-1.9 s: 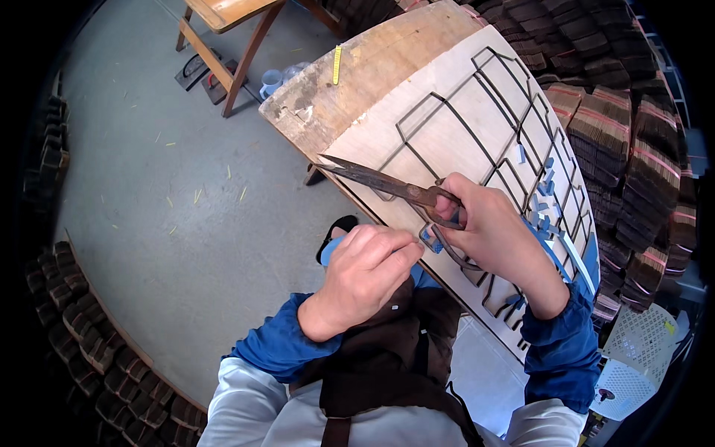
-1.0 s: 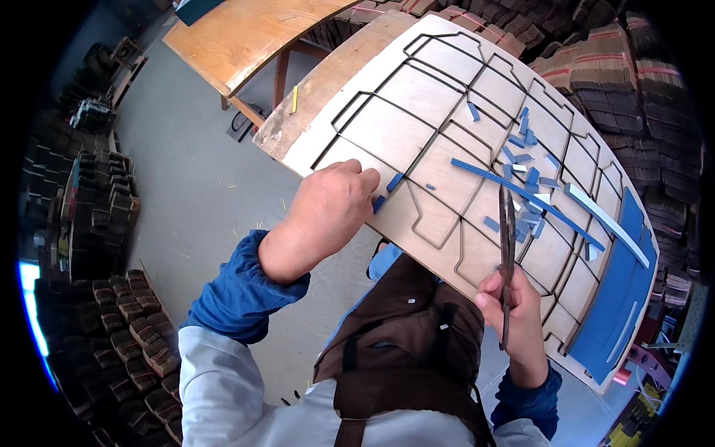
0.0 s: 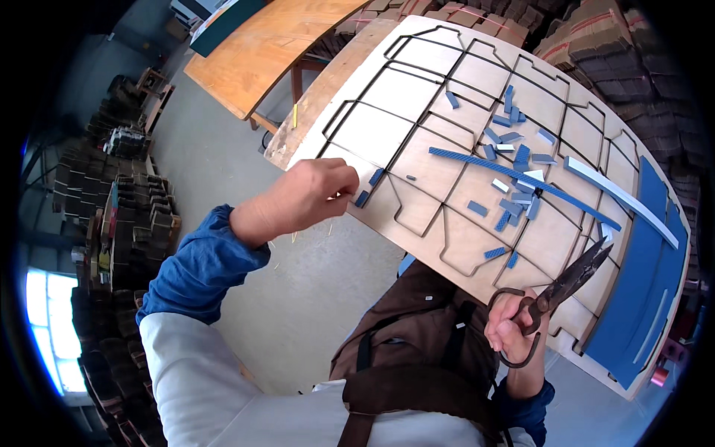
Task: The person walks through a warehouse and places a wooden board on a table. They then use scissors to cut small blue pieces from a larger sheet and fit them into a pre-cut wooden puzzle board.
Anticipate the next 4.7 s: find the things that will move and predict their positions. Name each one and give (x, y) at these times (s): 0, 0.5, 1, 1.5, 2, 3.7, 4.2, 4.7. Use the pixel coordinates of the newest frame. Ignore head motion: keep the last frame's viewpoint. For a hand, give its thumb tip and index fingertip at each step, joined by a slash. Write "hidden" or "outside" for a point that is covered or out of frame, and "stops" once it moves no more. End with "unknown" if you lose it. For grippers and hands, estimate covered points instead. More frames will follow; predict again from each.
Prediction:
large metal scissors: (543, 303) (546, 298) (551, 295) (553, 295) (554, 296) (566, 289) (582, 294) (596, 266)
right hand: (496, 324)/(507, 314) (502, 322)/(510, 309) (506, 320)/(513, 309) (506, 321)/(514, 308) (507, 320)/(514, 309) (516, 313)/(521, 306) (530, 308)/(532, 310) (516, 287)/(549, 279)

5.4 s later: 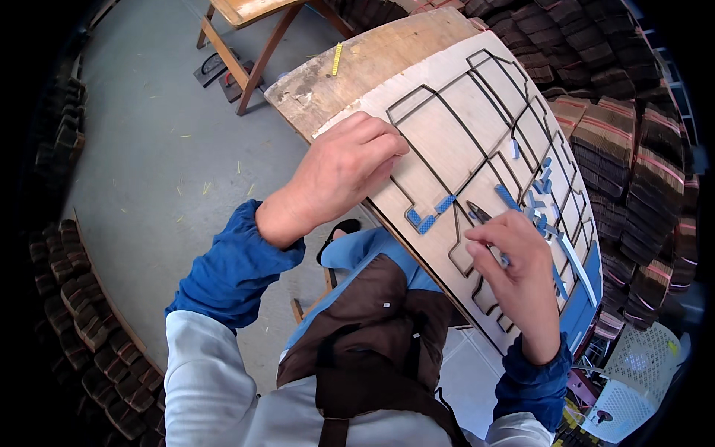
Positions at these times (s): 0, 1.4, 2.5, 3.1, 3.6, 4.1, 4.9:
large metal scissors: (485, 220) hidden (498, 232) stops
left hand: (389, 163)/(402, 150) (396, 163)/(402, 148) (382, 184)/(388, 175) (395, 213)/(395, 203) (380, 196)/(381, 188) (370, 200)/(378, 184) (391, 206)/(398, 194)
right hand: (478, 253)/(483, 238) (424, 218)/(434, 217) (504, 258)/(508, 257) (500, 330)/(507, 331) (492, 328)/(499, 330) (521, 292)/(533, 281) (518, 264)/(526, 245)

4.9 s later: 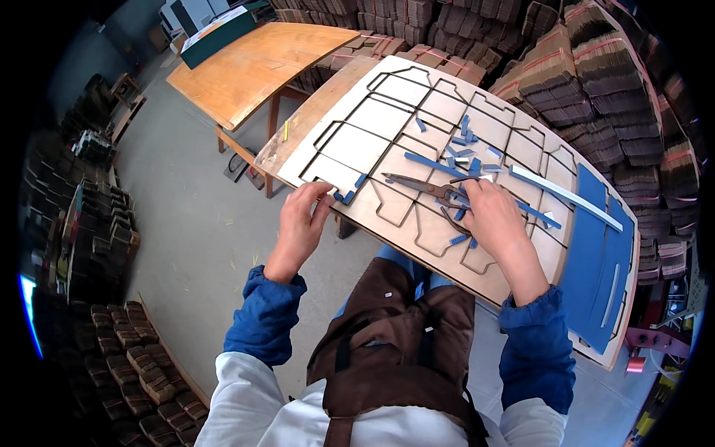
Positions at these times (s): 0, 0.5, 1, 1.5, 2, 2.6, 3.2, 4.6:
large metal scissors: (440, 191) (491, 177) (551, 269) (556, 290) (550, 295) (537, 295) (528, 298) hidden
small blue rubber piece: hidden hidden hidden hidden hidden (361, 183) (360, 182) (363, 197)
tiny blue scrap: (389, 181) (482, 193) (570, 211) (535, 222) (501, 232) stops
left hand: (328, 198)/(329, 189) (394, 156)/(400, 147) (561, 226)/(563, 209) (530, 236)/(534, 230) (462, 203)/(472, 202) (358, 190)/(358, 178) (360, 188)/(358, 181) (356, 212)/(360, 189)
right hand: (474, 211)/(470, 191) (511, 226)/(515, 198) (531, 290)/(531, 288) (532, 311)/(531, 308) (530, 313)/(527, 309) (513, 322)/(511, 313) (503, 325)/(503, 315) (547, 289)/(523, 293)

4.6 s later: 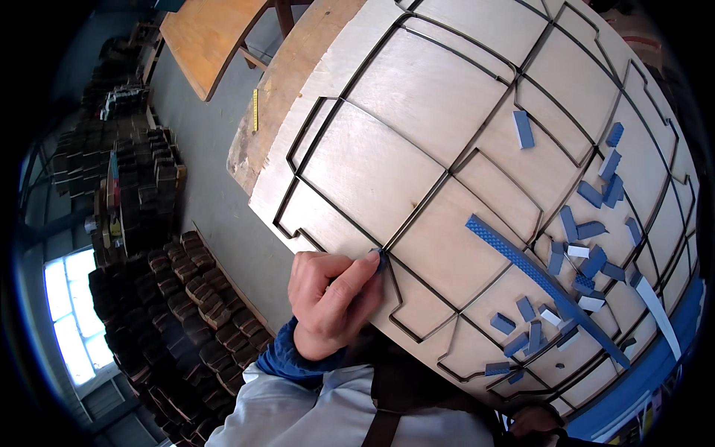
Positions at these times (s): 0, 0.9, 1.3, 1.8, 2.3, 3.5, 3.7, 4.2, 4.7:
large metal scissors: hidden (526, 419) (515, 403) (515, 386) (469, 383) (468, 381) (468, 383) (466, 387) (473, 385)
small blue rubber piece: (379, 256) (393, 307) (399, 329) (404, 338) (410, 348) (435, 382) (436, 384) stops
left hand: (369, 272)/(370, 259) (378, 292)/(379, 289) (394, 327)/(395, 312) (369, 300)/(396, 276) (402, 357)/(396, 338) (424, 387)/(420, 380) (424, 390)/(420, 383) stops
right hand: outside/(535, 422) (480, 427)/(498, 417) (466, 416)/(508, 416) (476, 402)/(513, 406) (435, 406)/(491, 400) (427, 403)/(488, 391) (425, 405)/(485, 390) (421, 411)/(481, 396) (430, 405)/(491, 399)

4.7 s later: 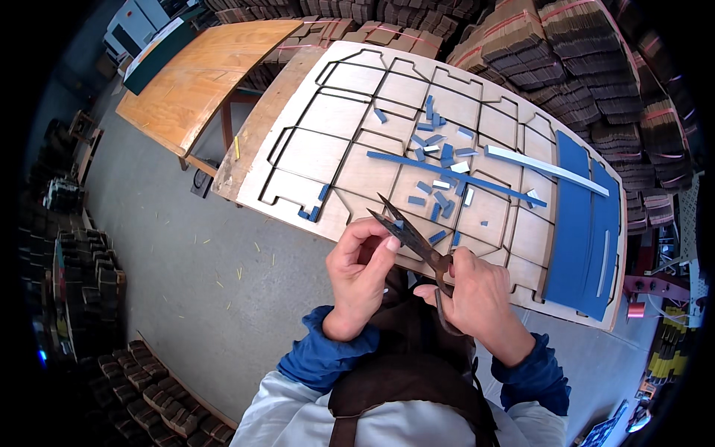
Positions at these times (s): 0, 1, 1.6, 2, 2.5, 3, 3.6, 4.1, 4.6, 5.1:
large metal scissors: (431, 257) (452, 242) (443, 247) (435, 248) (431, 247) (514, 281) (523, 286) (529, 286) stops
small blue rubber piece: (398, 226) (422, 239) (428, 255) (424, 230) (430, 232) (358, 223) (327, 190) (329, 190) (330, 190) (328, 195)
left hand: (394, 239)/(387, 228) (415, 245)/(411, 230) (420, 244)/(415, 233) (418, 245)/(412, 231) (424, 246)/(416, 233) (352, 233)/(347, 224) (321, 203)/(315, 197) (322, 201)/(317, 195) (325, 201)/(320, 198) (320, 207)/(310, 192)
right hand: (412, 293)/(457, 271) (428, 261)/(446, 245) (439, 262)/(452, 239) (436, 265)/(450, 240) (437, 261)/(450, 239) (479, 310)/(496, 293) (503, 312)/(504, 297) (508, 314)/(507, 296) (507, 311)/(507, 294) (513, 306)/(510, 291)

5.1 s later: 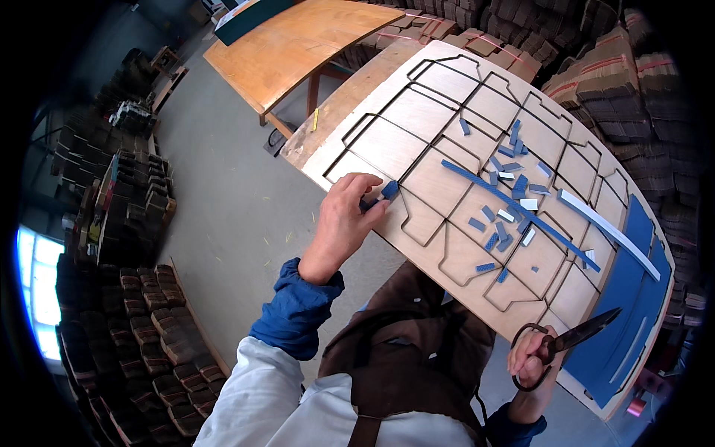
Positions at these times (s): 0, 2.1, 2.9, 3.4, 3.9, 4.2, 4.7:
large metal scissors: (555, 344) (538, 370) (519, 366) (504, 359) (508, 353) (501, 352) (498, 313)
long blue strip: (524, 211) (525, 213) (288, 261) (315, 272) (316, 273) (316, 274) (444, 233)
left hand: (381, 200)/(375, 183) (571, 260)/(575, 251) (352, 218)/(345, 212) (371, 222)/(360, 219) (373, 219)/(363, 217) (374, 221)/(363, 217) (445, 250)/(438, 244)
right hand: (529, 363)/(533, 347) (504, 385)/(506, 383) (486, 386)/(495, 374) (472, 381)/(481, 368) (475, 377)/(483, 364) (467, 375)/(476, 366) (467, 362)/(492, 341)

